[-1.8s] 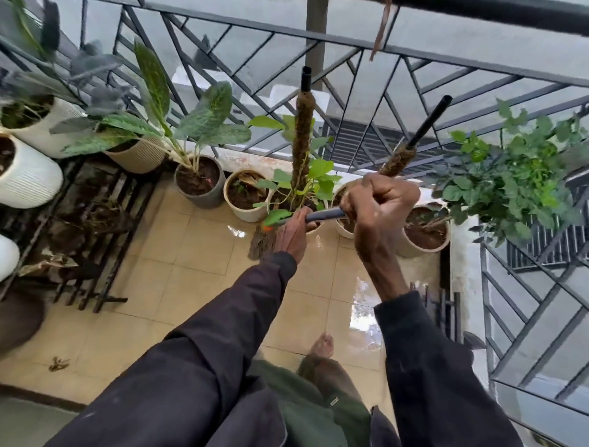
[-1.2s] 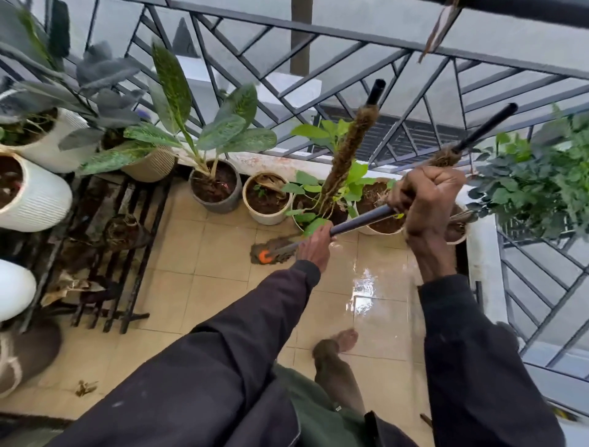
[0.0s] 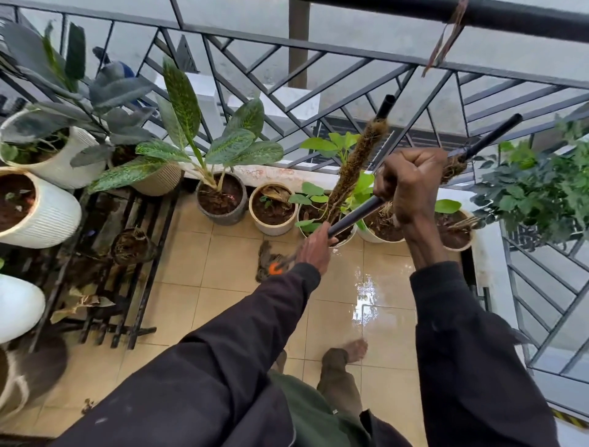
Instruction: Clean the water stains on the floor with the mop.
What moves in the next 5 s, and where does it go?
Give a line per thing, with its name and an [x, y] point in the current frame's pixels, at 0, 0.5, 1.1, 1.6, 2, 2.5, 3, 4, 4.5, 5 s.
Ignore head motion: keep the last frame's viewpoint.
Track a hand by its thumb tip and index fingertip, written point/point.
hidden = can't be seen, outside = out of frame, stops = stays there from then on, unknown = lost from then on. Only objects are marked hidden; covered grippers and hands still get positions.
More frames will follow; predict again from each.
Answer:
grey and orange string mop: [322, 236] [326, 215] [329, 203] [314, 254] [325, 196] [322, 202] [309, 227] [323, 224] [340, 183] [338, 206]
left hand: [329, 238]/[329, 235] [325, 220]/[325, 217] [332, 212]/[329, 209] [315, 258]/[314, 257] [327, 205]/[330, 203] [322, 211]/[319, 210] [308, 230]/[310, 232] [317, 231]/[317, 230] [329, 194]/[332, 193] [325, 217]/[326, 214]
right hand: [377, 162]/[385, 180] [377, 129]/[382, 150] [352, 126]/[356, 147] [347, 174]/[352, 193] [354, 88]/[362, 114] [334, 123]/[344, 148] [339, 118]/[346, 135] [344, 139]/[350, 157] [361, 94]/[371, 117] [368, 133]/[377, 150]

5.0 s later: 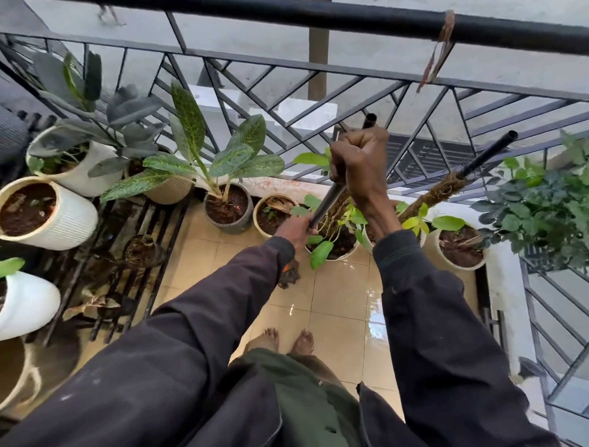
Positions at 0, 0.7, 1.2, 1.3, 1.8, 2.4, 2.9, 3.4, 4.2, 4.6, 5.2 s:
grey and orange string mop: [313, 222] [245, 205] [205, 211] [195, 219] [182, 167] [172, 198] [157, 181] [188, 168] [163, 172] [193, 164] [138, 192]
left hand: [310, 231]/[312, 229] [252, 218]/[260, 212] [226, 229]/[228, 223] [217, 235]/[222, 230] [212, 187]/[219, 184] [199, 214]/[204, 212] [200, 188]/[205, 188] [216, 183]/[217, 184] [198, 185]/[201, 187] [212, 181]/[219, 178] [168, 210]/[168, 210]
right hand: [327, 155]/[335, 171] [237, 153]/[245, 177] [198, 148]/[196, 157] [190, 153]/[186, 160] [136, 83]/[133, 100] [149, 119]/[145, 129] [125, 29]/[119, 47] [159, 88]/[162, 108] [132, 46]/[129, 65] [167, 85]/[170, 104] [106, 105]/[111, 122]

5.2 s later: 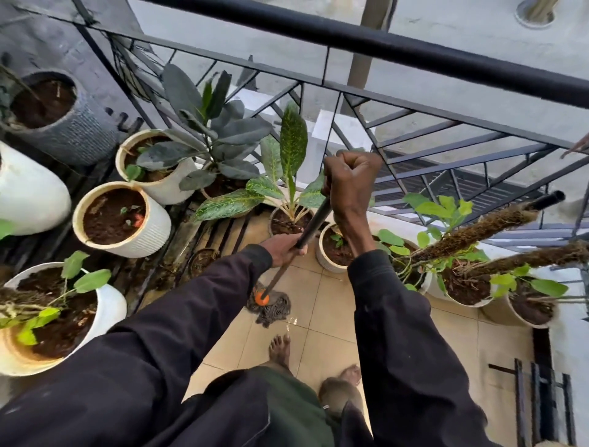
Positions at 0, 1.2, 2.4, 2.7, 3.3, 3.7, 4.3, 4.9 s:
grey and orange string mop: [302, 242] [261, 229] [254, 188] [247, 211] [269, 151] [257, 160] [213, 284] [125, 415]
left hand: [302, 253]/[303, 254] [265, 240]/[266, 230] [262, 201]/[256, 193] [258, 224]/[249, 215] [272, 165]/[276, 160] [264, 178]/[258, 168] [227, 288]/[215, 279] [162, 390]/[151, 364]
right hand: [324, 163]/[327, 181] [266, 147]/[268, 164] [251, 105]/[255, 112] [247, 125]/[252, 127] [275, 82]/[273, 91] [258, 78]/[262, 77] [201, 209]/[213, 215] [38, 392]/[47, 414]

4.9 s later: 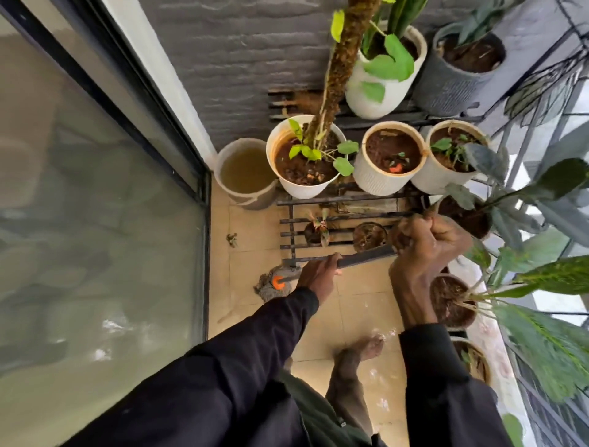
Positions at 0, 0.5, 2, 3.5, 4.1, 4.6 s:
grey and orange string mop: [336, 264] [283, 243] [273, 219] outside hidden hidden
left hand: [324, 270]/[335, 251] [290, 247]/[294, 241] [276, 241]/[280, 234] outside outside outside
right hand: [411, 220]/[409, 237] [312, 213]/[310, 229] [285, 171]/[280, 195] unknown

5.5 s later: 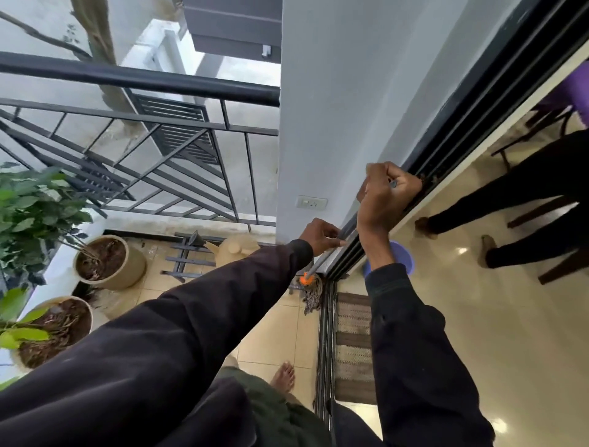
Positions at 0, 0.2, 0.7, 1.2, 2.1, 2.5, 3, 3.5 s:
grey and orange string mop: [339, 243] [332, 231] [327, 190] [332, 176] [335, 187] [336, 187] [334, 190] [327, 191]
left hand: [342, 245]/[339, 241] [340, 234]/[336, 232] [333, 201]/[329, 208] [321, 184]/[320, 191] [307, 176]/[309, 181] [300, 176]/[302, 180] [299, 169]/[302, 173] [288, 165]/[291, 168]
right hand: [366, 172]/[367, 194] [360, 160]/[361, 179] [348, 127]/[350, 121] [364, 122]/[364, 131] [356, 133]/[361, 144] [358, 137]/[364, 133] [345, 145]/[351, 144] [336, 141]/[343, 140]

